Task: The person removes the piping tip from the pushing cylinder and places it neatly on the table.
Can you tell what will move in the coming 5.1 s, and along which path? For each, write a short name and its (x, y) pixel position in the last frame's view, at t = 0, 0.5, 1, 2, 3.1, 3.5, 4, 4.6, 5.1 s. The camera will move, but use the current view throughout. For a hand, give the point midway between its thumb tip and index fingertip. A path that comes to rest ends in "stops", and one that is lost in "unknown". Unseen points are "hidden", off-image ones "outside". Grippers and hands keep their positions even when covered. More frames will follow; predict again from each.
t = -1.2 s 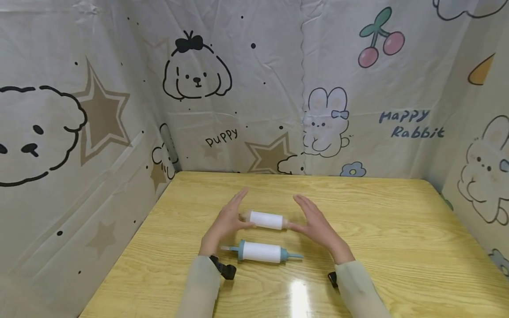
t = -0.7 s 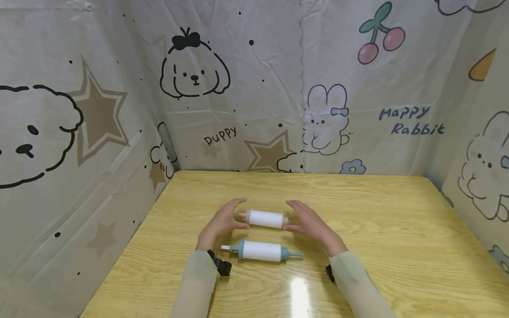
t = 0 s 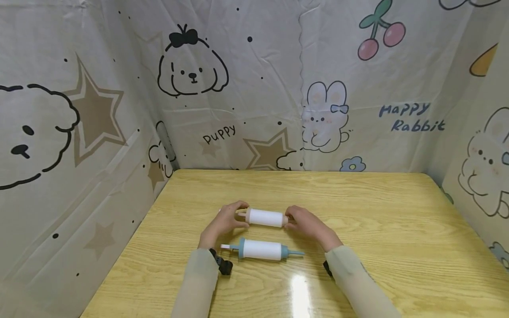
white and pink piping cylinder: (264, 217) (264, 217) (263, 214) (282, 215) (294, 215) stops
pink screw ring: (285, 221) (285, 219) (284, 214) (306, 217) (318, 216) stops
thin pink piping tip: hidden hidden (292, 216) (315, 218) (329, 217) (328, 219) (328, 219) (328, 218) (324, 218)
left hand: (250, 214) (249, 215) (247, 212) (265, 211) (276, 213) stops
right hand: (284, 220) (284, 218) (282, 213) (303, 217) (316, 213) (316, 217) (314, 216) (313, 216) (316, 213)

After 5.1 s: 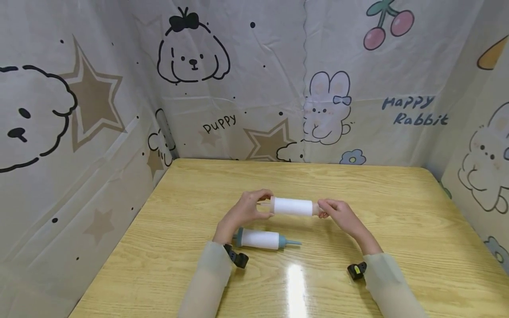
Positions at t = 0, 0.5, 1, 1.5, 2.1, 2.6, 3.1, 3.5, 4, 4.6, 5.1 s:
white and pink piping cylinder: (291, 207) (290, 206) (290, 206) (290, 205) (289, 206) (288, 206) (288, 204) (288, 205) (285, 204) (285, 205) (278, 208)
left hand: (273, 204) (273, 204) (272, 204) (271, 203) (271, 203) (270, 204) (270, 203) (270, 203) (268, 202) (267, 203) (262, 205)

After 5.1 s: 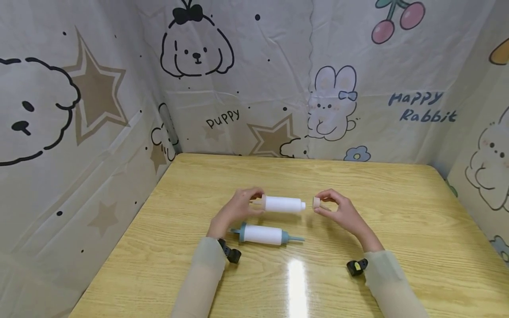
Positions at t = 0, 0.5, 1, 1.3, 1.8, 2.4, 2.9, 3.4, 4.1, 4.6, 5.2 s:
pink screw ring: (317, 202) (316, 203) (316, 204) (316, 204) (316, 204) (315, 204) (307, 206) (302, 211) (303, 209) (305, 208) (304, 214)
thin pink piping tip: (328, 205) (328, 206) (327, 205) (327, 205) (327, 206) (326, 206) (318, 208) (313, 212) (311, 212) (313, 213) (310, 216)
left hand: (265, 202) (263, 207) (263, 209) (263, 209) (261, 206) (269, 199) (282, 203) (296, 210) (299, 208) (301, 207) (299, 213)
right hand: (313, 201) (313, 203) (313, 202) (313, 202) (313, 202) (311, 203) (305, 206) (299, 211) (309, 205) (315, 213) (309, 215)

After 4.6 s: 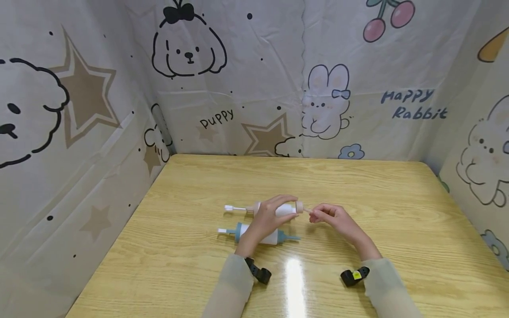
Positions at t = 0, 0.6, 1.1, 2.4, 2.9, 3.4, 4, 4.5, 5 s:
pink screw ring: (300, 207) (299, 213) (298, 213) (306, 210) (320, 211) (331, 212) (343, 211) (349, 212) (348, 214)
thin pink piping tip: (309, 212) (305, 214) (292, 213) (291, 208) (292, 208) (303, 208) (315, 209) stops
left hand: (296, 206) (294, 212) (293, 212) (287, 207) (290, 206) (299, 206) (312, 207) stops
right hand: (310, 212) (304, 213) (302, 211) (303, 210) (317, 210) (327, 210) (340, 209) (346, 210) (345, 213)

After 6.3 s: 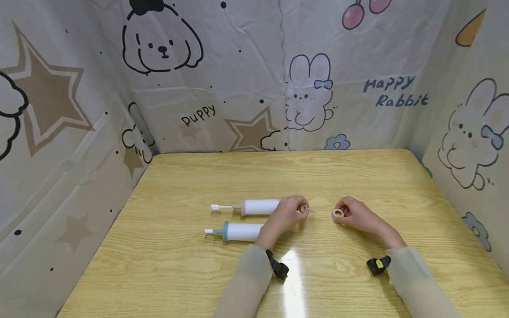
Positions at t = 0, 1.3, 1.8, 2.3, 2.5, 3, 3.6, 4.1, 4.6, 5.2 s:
left hand: (306, 209) (304, 214) (304, 214) (307, 207) (302, 204) (277, 205) (239, 218) (229, 225) (227, 230) (237, 226)
right hand: (332, 213) (332, 212) (332, 213) (333, 205) (331, 201) (306, 203) (272, 218) (266, 229) (267, 231) (280, 226)

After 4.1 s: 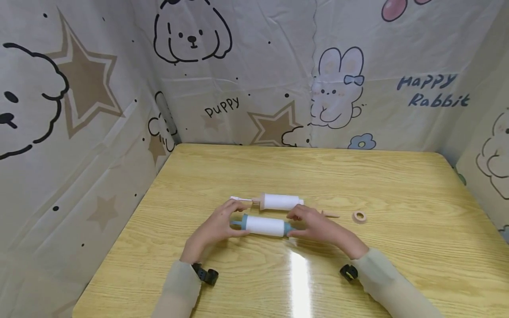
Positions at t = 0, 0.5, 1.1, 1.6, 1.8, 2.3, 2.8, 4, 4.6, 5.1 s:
white and blue piping cylinder: (265, 226) (266, 226) (279, 223) (300, 223) (307, 222) (309, 222) (305, 220) (302, 218) stops
left hand: (248, 218) (247, 223) (257, 220) (276, 219) (282, 218) (283, 218) (281, 217) (278, 215) stops
right hand: (286, 225) (286, 227) (300, 223) (321, 223) (327, 223) (329, 223) (328, 219) (324, 219) (328, 215) (324, 217)

